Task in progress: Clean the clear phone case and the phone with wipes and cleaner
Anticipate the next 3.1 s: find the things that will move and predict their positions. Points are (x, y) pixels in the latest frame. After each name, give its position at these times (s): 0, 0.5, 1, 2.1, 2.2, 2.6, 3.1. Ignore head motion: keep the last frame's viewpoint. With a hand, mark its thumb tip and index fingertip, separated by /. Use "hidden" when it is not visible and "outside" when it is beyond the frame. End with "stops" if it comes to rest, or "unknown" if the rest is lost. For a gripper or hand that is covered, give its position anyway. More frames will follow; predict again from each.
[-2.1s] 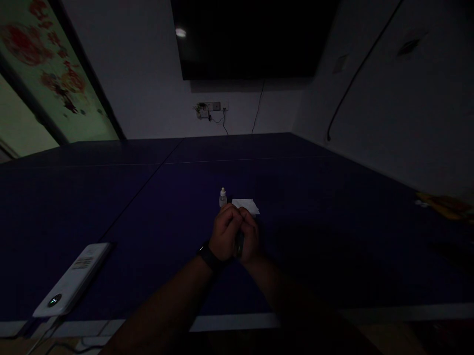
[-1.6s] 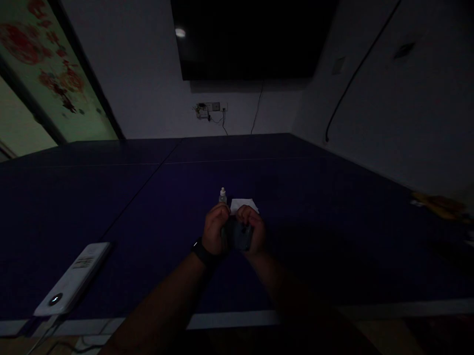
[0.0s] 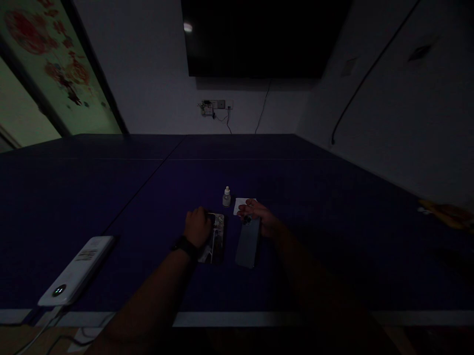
left hand: (206, 217)/(210, 218) (208, 221)/(205, 217) (208, 222)/(205, 217) (213, 238)/(211, 214) (209, 227)/(208, 212) (197, 209)/(198, 214) (196, 207)/(198, 213)
right hand: (244, 212)/(247, 205) (242, 224)/(243, 215) (234, 221)/(237, 221) (246, 221)/(243, 206) (250, 209)/(246, 200) (248, 198)/(250, 193) (250, 194)/(252, 189)

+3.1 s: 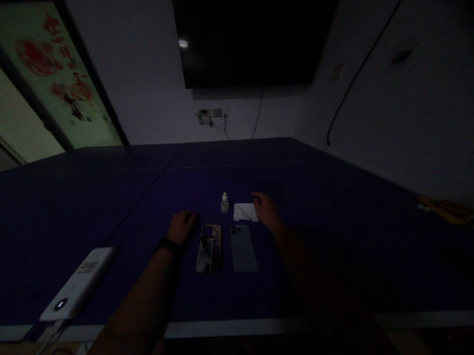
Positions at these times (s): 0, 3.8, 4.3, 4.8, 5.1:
white wipe: (246, 212) (247, 203) stops
white dropper cap: (224, 196) (225, 174) (223, 189) (224, 196) (224, 196)
left hand: (195, 214)/(198, 220) (224, 173)/(222, 177) (223, 188)/(221, 191) (224, 198)/(223, 193) (214, 214)/(209, 215)

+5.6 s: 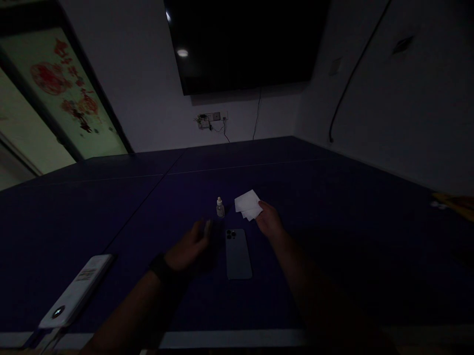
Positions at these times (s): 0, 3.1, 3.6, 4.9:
patterned phone case: (201, 247) hidden (220, 248) (216, 242)
white wipe: (248, 205) (218, 222) (215, 225) (217, 236)
right hand: (258, 197)/(255, 198) (223, 237)/(206, 233) (220, 241)/(201, 237) (222, 248)/(200, 246)

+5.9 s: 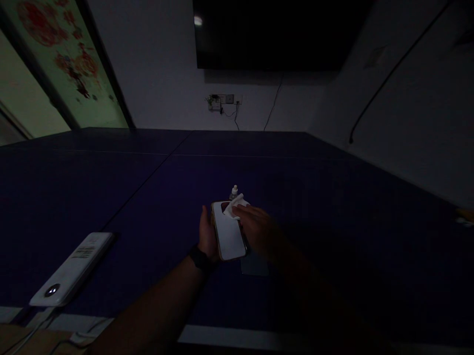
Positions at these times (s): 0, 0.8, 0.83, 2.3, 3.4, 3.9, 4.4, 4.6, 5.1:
white wipe: (236, 206) (235, 213) (235, 214) (238, 210) (237, 216) (233, 209) (234, 218) (233, 209) (230, 206)
right hand: (242, 219)/(229, 211) (238, 235)/(218, 226) (238, 237)/(218, 228) (242, 231)/(223, 226) (244, 233)/(223, 230) (243, 233)/(224, 226) (242, 237)/(223, 235) (244, 234)/(224, 227) (239, 233)/(216, 220)

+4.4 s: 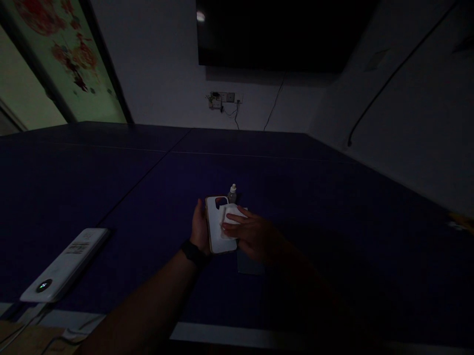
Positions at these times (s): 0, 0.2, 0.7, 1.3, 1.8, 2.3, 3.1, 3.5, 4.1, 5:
patterned phone case: (221, 225) (221, 225) (222, 224) (222, 227) (215, 221) (216, 222) (217, 222) (219, 222) (210, 219) (217, 223)
white wipe: (232, 217) (231, 208) (228, 204) (224, 221) (222, 224) (223, 226) (217, 229) (236, 207) (225, 224) (241, 223)
left hand: (202, 199)/(223, 198) (203, 199)/(224, 198) (203, 199)/(226, 198) (202, 200)/(226, 200) (200, 199)/(221, 200) (201, 198)/(220, 197) (202, 197)/(224, 201) (206, 196)/(224, 199) (195, 195)/(213, 196) (207, 196)/(224, 202)
right hand: (239, 236)/(220, 233) (241, 232)/(222, 226) (236, 231)/(214, 218) (233, 242)/(210, 239) (227, 252)/(204, 248) (231, 251)/(209, 252) (229, 247)/(211, 244) (242, 222)/(228, 211) (227, 243)/(210, 240) (245, 214)/(233, 217)

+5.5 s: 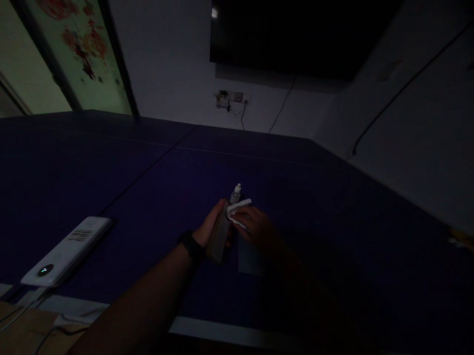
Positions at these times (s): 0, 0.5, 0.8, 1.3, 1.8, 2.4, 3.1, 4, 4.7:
white wipe: (238, 210) (239, 212) (238, 214) (241, 212) (234, 220) (234, 224) (234, 222) (230, 231) (232, 231)
left hand: (222, 200)/(234, 224) (225, 201)/(234, 227) (223, 202)/(233, 227) (226, 202)/(235, 228) (223, 200)/(237, 211) unknown
right hand: (235, 224)/(227, 219) (235, 222)/(226, 223) (234, 223)/(226, 226) (237, 222)/(227, 223) (231, 230)/(224, 231) (232, 232)/(225, 236) (234, 232)/(226, 235) (230, 243)/(223, 247) (231, 242)/(224, 246)

